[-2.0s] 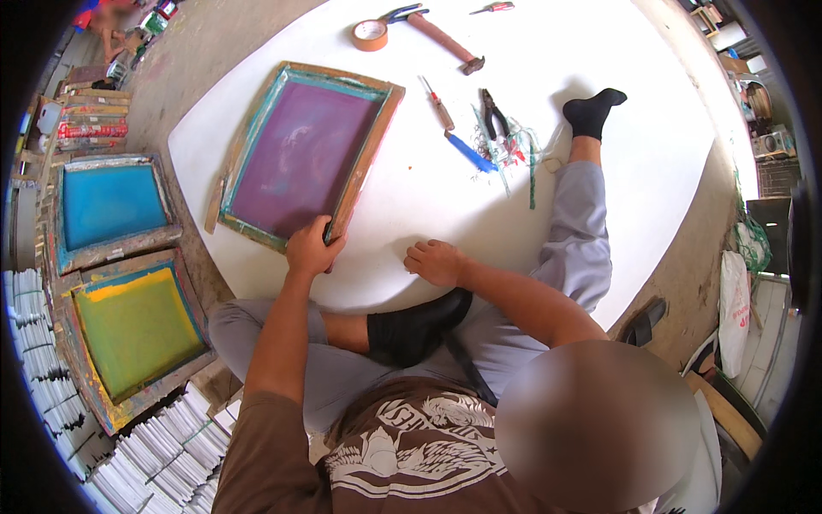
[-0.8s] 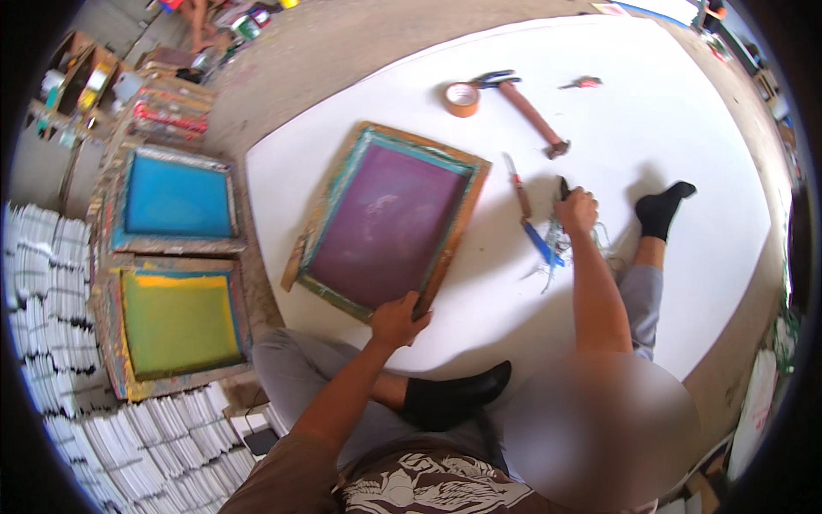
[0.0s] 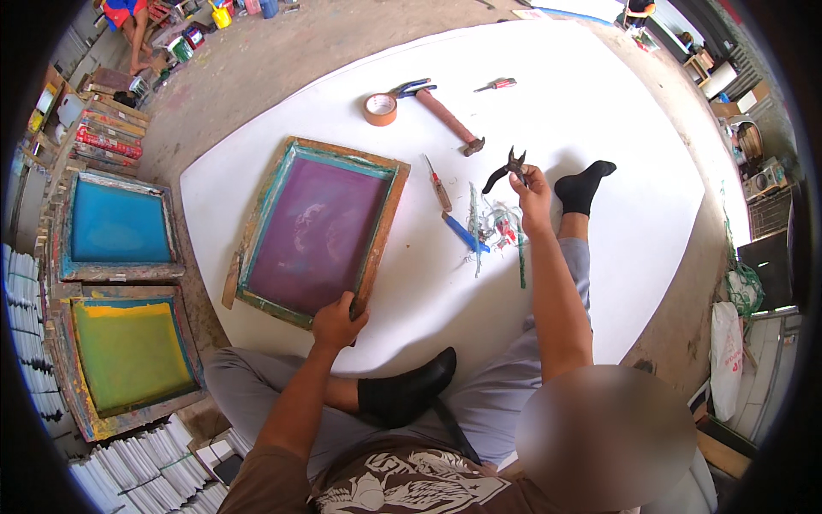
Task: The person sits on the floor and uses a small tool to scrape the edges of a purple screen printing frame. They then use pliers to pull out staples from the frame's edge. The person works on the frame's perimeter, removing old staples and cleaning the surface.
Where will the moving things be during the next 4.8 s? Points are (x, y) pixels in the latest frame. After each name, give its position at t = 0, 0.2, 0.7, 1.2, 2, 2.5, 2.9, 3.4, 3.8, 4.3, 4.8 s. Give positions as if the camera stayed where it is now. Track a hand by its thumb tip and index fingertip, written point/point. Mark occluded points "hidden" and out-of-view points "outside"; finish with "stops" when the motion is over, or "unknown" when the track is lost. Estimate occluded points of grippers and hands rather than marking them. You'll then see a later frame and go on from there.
purple screen printing frame: (319, 234) (318, 232) (330, 238) (343, 236) (352, 236) stops
black-handled pliers: (510, 170) (528, 186) (447, 282) (387, 314) (317, 328) (298, 311) (298, 311) (300, 323) (302, 322) (303, 314) (292, 306)
left hand: (368, 312)/(352, 301) (370, 310)/(354, 300) (334, 285)/(316, 276) (285, 302)/(266, 293) (272, 288)/(281, 296) stops
right hand: (513, 175)/(515, 171) (534, 185)/(528, 178) (452, 274)/(446, 267) (391, 298)/(387, 299) (315, 317)/(325, 321) (306, 310)/(320, 313) (304, 309)/(321, 312) (298, 312)/(304, 318) (302, 308)/(304, 317) (305, 308)/(314, 300) (303, 319)/(315, 299)

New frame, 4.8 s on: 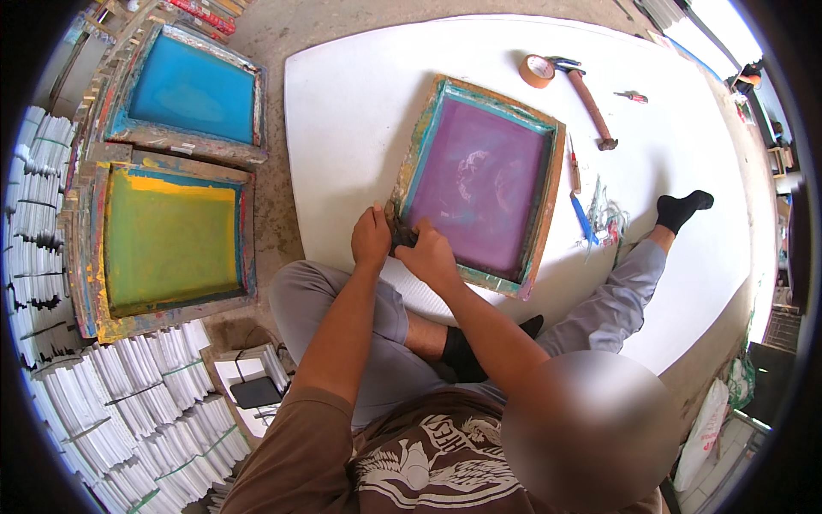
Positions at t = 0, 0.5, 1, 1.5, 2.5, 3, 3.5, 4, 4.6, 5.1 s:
black-handled pliers: (402, 231) (404, 233) (413, 236) (411, 232) (401, 234) (396, 247) (402, 257) (402, 260) (404, 260) (411, 258)
left hand: (376, 204)/(378, 217) (377, 206)/(378, 216) (375, 208)/(375, 220) (375, 209)/(375, 221) (369, 209)/(374, 226) (392, 210)/(370, 225) (404, 232)/(398, 258) (401, 233)/(394, 260) (406, 238)/(406, 263) (411, 236)/(410, 259)
right hand: (404, 249)/(420, 231) (414, 245)/(419, 233) (418, 253)/(417, 250) (416, 246)/(419, 240) (410, 248)/(413, 242) (399, 255)/(405, 243) (454, 247)/(465, 232) (564, 243)/(581, 248) (540, 236)/(560, 239) (551, 251)/(565, 238)

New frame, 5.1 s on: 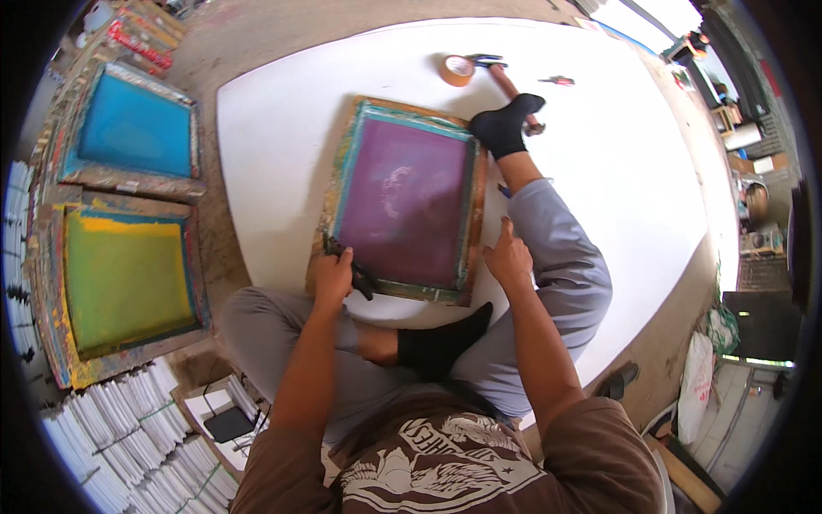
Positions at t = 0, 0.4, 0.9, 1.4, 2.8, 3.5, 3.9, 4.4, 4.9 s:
black-handled pliers: (353, 269) (394, 261) (582, 210) (537, 197) (531, 175) (533, 167) stops
blue utility knife: (503, 191) (503, 191) (503, 191) (503, 191) (569, 191) (479, 224) stops
pile of green string and tape scraps: (514, 257) (514, 257) (514, 257) (514, 257) (514, 257) (569, 229) (575, 233) (583, 227) (575, 236)
left hand: (350, 246)/(353, 270) (393, 228)/(391, 253) (607, 194)/(582, 216) (557, 190)/(536, 202) (546, 155)/(532, 172) (546, 146)/(537, 164) (549, 139)/(540, 160) (548, 140)/(542, 159) (548, 146)/(541, 163)
right hand: (491, 241)/(504, 227) (501, 215)/(513, 199) (573, 232)/(576, 216) (472, 251)/(478, 221) (573, 201)/(571, 202) (500, 211)/(516, 193) (502, 198)/(519, 184) (496, 171)/(509, 156) (507, 192)/(528, 185)

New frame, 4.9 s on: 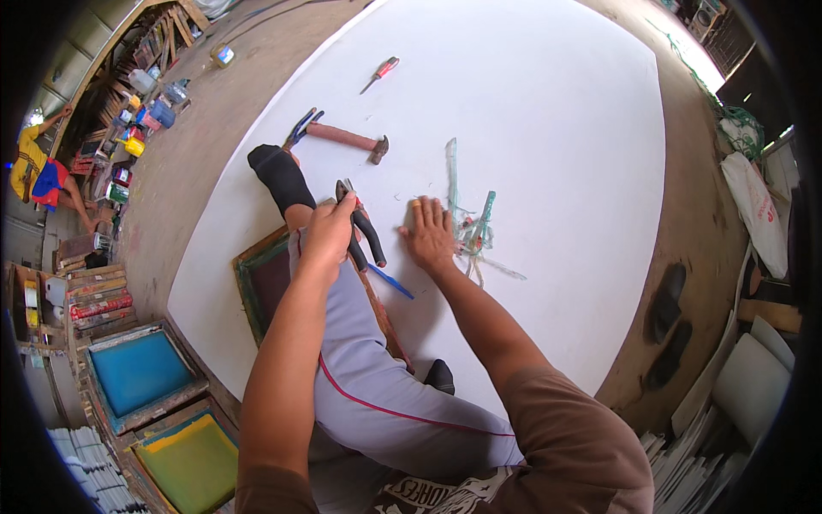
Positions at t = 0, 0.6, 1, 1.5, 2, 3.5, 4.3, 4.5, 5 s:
purple screen printing frame: (272, 283) (272, 283) (272, 283) (272, 283) (272, 283) (321, 300) stops
black-handled pliers: (360, 224) (361, 225) (362, 227) (366, 226) (373, 198) (331, 378) (321, 389) (322, 386) (310, 382)
pile of green string and tape scraps: (471, 233) (471, 235) (471, 235) (475, 236) (487, 244) hidden hidden hidden hidden
left hand: (351, 194)/(362, 213) (356, 197)/(364, 218) (356, 196)/(365, 226) (361, 195)/(366, 227) (366, 163)/(376, 184) (286, 378)/(294, 376) stops
right hand: (402, 226)/(418, 200) (397, 264)/(398, 232) (417, 300)/(407, 271) (425, 287)/(424, 252) (397, 186)/(381, 182) (324, 377)/(339, 374) (310, 392)/(323, 390) (315, 391)/(324, 377) (320, 393)/(316, 370)

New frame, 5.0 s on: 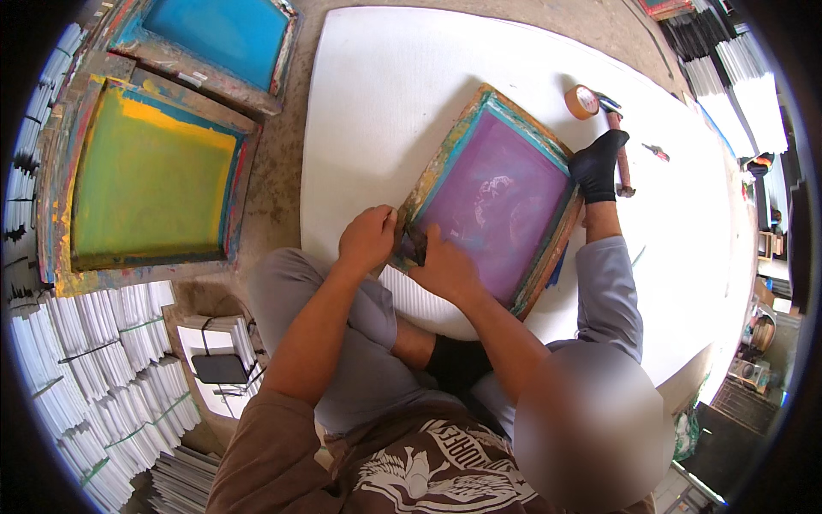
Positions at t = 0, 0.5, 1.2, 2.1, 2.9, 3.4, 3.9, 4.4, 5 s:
black-handled pliers: (414, 245) (420, 232) (431, 250) (449, 226) (413, 190) (430, 252) (417, 257) (412, 251) (409, 256)
right hand: (416, 266)/(431, 242) (430, 250)/(438, 236) (426, 264)/(423, 255) (435, 216)/(439, 208) (412, 186)/(420, 195) (428, 248)/(440, 242) (414, 254)/(427, 258) (407, 249)/(417, 240) (400, 244)/(421, 235)

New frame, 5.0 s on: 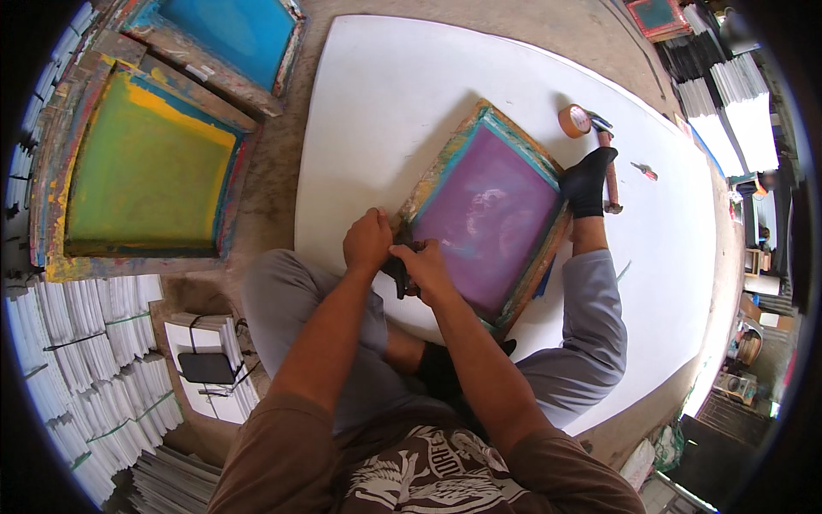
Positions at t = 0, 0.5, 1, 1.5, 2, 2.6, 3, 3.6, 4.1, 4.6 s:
black-handled pliers: (402, 263) (410, 257) (409, 243) (416, 233) (421, 234) (429, 193) (429, 216) (409, 254) (397, 255) (399, 251)
right hand: (394, 250)/(414, 243) (409, 249)/(430, 233) (403, 254)/(427, 241) (413, 254)/(432, 242) (429, 250)/(429, 243) (419, 187)/(420, 185) (425, 214)/(433, 220) (403, 242)/(405, 252) (391, 228)/(392, 239) (394, 228)/(397, 235)

